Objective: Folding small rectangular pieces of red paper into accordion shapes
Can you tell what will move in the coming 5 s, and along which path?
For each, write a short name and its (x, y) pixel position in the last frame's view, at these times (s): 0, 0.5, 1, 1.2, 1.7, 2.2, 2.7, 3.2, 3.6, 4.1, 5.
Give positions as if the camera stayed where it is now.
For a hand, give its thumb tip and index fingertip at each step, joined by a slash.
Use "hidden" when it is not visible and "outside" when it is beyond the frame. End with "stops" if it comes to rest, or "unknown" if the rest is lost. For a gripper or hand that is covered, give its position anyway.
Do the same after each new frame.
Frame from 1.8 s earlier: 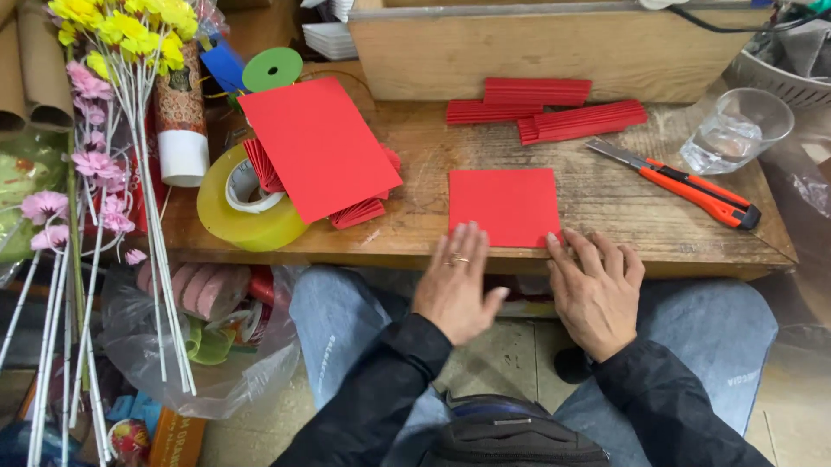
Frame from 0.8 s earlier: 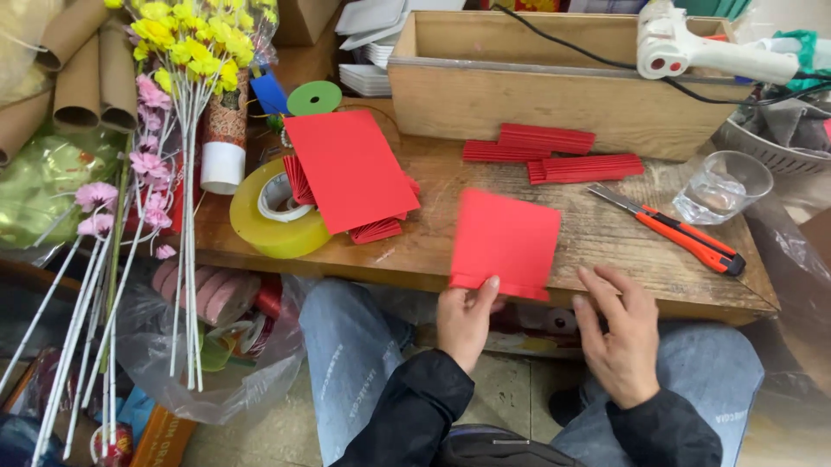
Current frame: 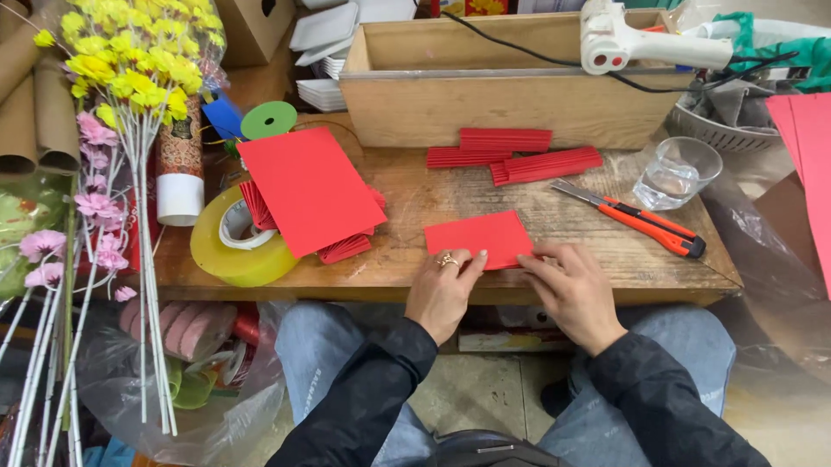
small red paper sheet with accordion folds: (479, 241) (474, 242) (483, 239) (488, 235) (497, 239) stops
left hand: (474, 275)/(482, 261) (463, 274)/(472, 266) (458, 273)/(471, 262) (456, 266)/(469, 258) (471, 272)/(487, 263) (477, 273)/(486, 264) (477, 273)/(487, 266) (482, 274)/(488, 271) (479, 276)/(485, 274) (476, 277)/(484, 273) (483, 315)/(455, 262)
right hand: (525, 273)/(522, 262) (516, 267)/(513, 257) (517, 265)/(515, 257) (520, 261)/(518, 255) (534, 262)/(534, 257) (535, 259)/(537, 257) (534, 265)/(541, 260) (529, 281)/(533, 256) (491, 300)/(499, 264) (542, 292)/(539, 266) (555, 290)/(553, 265)

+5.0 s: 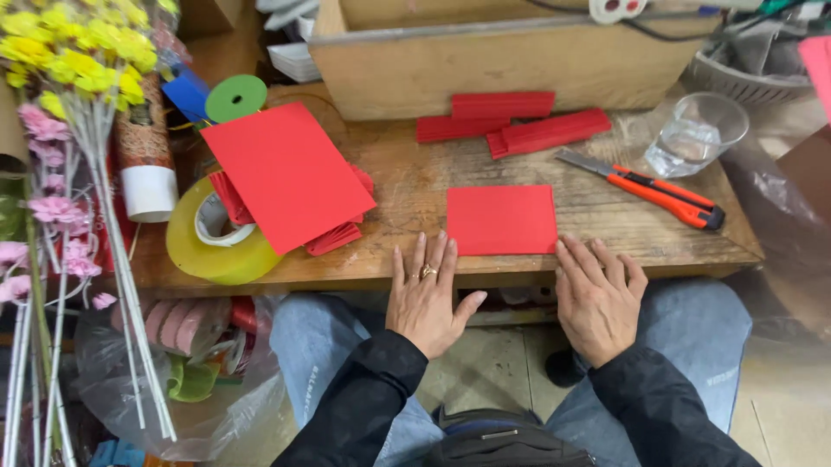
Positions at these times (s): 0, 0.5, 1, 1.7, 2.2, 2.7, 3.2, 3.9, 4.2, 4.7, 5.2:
small red paper sheet with accordion folds: (501, 221) (511, 223) (494, 239) (487, 226) (488, 228) (487, 220) (489, 218) (488, 222) stops
left hand: (485, 300)/(452, 244) (493, 316)/(483, 300) (469, 269)/(465, 243) (473, 258)/(492, 232) (463, 263)/(471, 255) (463, 251)/(468, 243) (465, 250)/(469, 245) (462, 260)/(471, 246) (463, 266)/(467, 242) (504, 286)/(496, 246) (443, 281)/(420, 253)
right hand: (561, 269)/(558, 243) (527, 286)/(530, 239) (542, 288)/(536, 268) (538, 257)/(533, 245) (530, 266)/(526, 258) (526, 238)/(524, 233) (528, 242)/(528, 234) (474, 269)/(477, 241) (537, 271)/(536, 239) (536, 269)/(534, 241) (531, 275)/(536, 243)

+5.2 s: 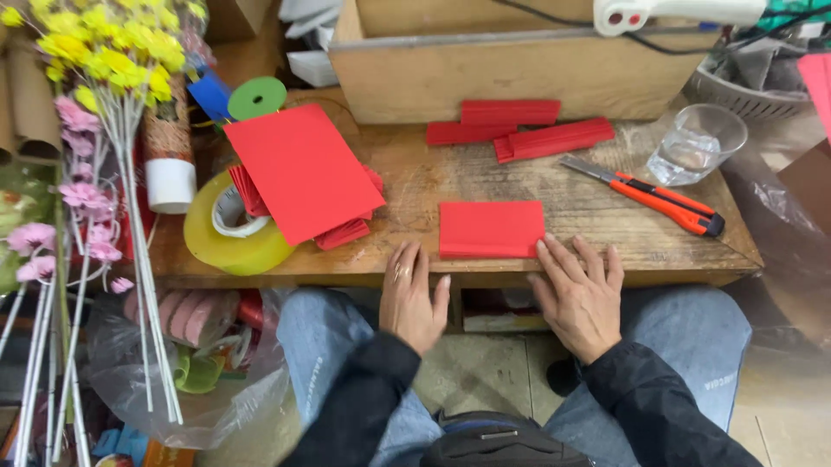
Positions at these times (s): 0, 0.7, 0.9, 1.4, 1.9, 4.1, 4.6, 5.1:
small red paper sheet with accordion folds: (491, 230) (496, 230) (493, 228) (487, 237) (488, 232) hidden hidden (445, 257)
left hand: (447, 279)/(425, 252) (486, 264)/(477, 231) (493, 260)/(492, 221) (473, 267)/(479, 252) (462, 249)/(476, 247) unknown
right hand: (532, 277)/(538, 246) (543, 295)/(537, 277) (526, 279)/(519, 255) (529, 267)/(527, 256) (527, 249)/(524, 242) unknown

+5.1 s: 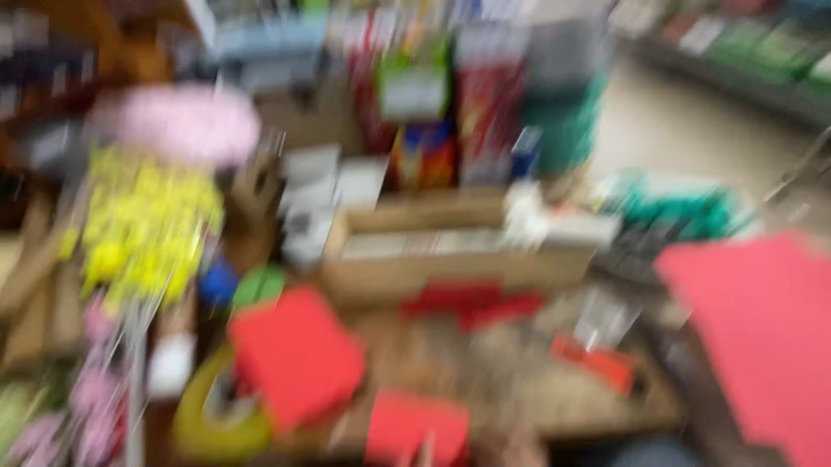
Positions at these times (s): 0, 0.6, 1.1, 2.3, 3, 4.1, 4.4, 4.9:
small red paper sheet with accordion folds: (418, 429) (426, 391) (445, 395) (448, 398) (453, 400) (447, 401) (443, 407) (426, 425)
left hand: (435, 426)/(438, 437) (409, 415)/(407, 383) (443, 419)/(443, 394) (433, 419)/(435, 409) (432, 420)/(433, 417) (416, 449)/(403, 402) (412, 462)/(394, 445) (414, 425)/(417, 436)
right hand: (516, 457)/(508, 436) (485, 440)/(478, 423) (479, 408)/(472, 400) (471, 408)/(471, 400) (438, 433)/(433, 413) (485, 429)/(479, 409) (485, 434)/(477, 413) (496, 436)/(490, 419)

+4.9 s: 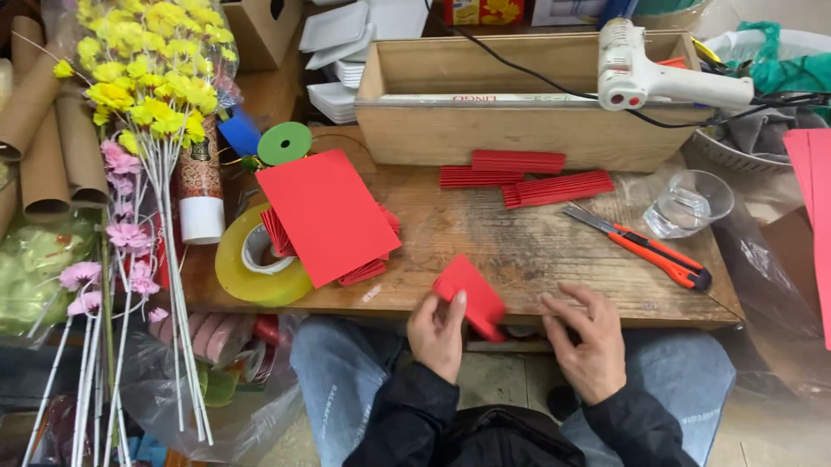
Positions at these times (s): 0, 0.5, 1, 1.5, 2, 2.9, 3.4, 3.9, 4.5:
small red paper sheet with accordion folds: (470, 296) (475, 269) (497, 275) (493, 274) (496, 270) (500, 271) stops
left hand: (459, 295)/(460, 304) (494, 281)/(497, 268) (477, 287)/(486, 278) (466, 285)/(481, 276) (476, 283)/(482, 272) (479, 286)/(479, 281) (478, 287)/(478, 284) (533, 341)/(528, 288) (467, 326)/(465, 276)
right hand: (546, 317)/(543, 300) (506, 290)/(495, 276) (524, 294)/(522, 282) (517, 285)/(517, 278) (517, 279)/(519, 270) (514, 290)/(513, 278) (531, 306)/(528, 281) (545, 308)/(543, 284) (537, 310)/(532, 285)

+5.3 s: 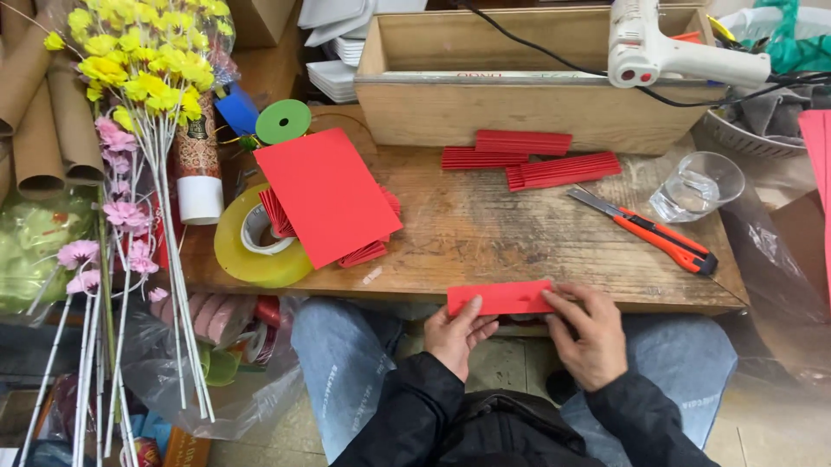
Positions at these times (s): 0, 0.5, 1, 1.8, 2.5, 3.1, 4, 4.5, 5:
small red paper sheet with accordion folds: (500, 298) (516, 292) (529, 275) (506, 264) (497, 265) (498, 264) (501, 267) (500, 265) (490, 280)
left hand: (479, 300)/(478, 299) (522, 292)/(505, 261) (521, 276)/(524, 259) (483, 281)/(495, 269) (483, 275)/(486, 264) (483, 274)/(486, 262) (501, 284)/(498, 264) (480, 314)/(460, 267) (472, 312)/(470, 313)
right hand: (548, 313)/(544, 291) (527, 309)/(528, 263) (542, 282)/(538, 268) (521, 277)/(519, 273) (513, 262)/(516, 259) (514, 265)/(517, 259) (540, 291)/(535, 272) (542, 289)/(536, 269) (520, 310)/(529, 279)

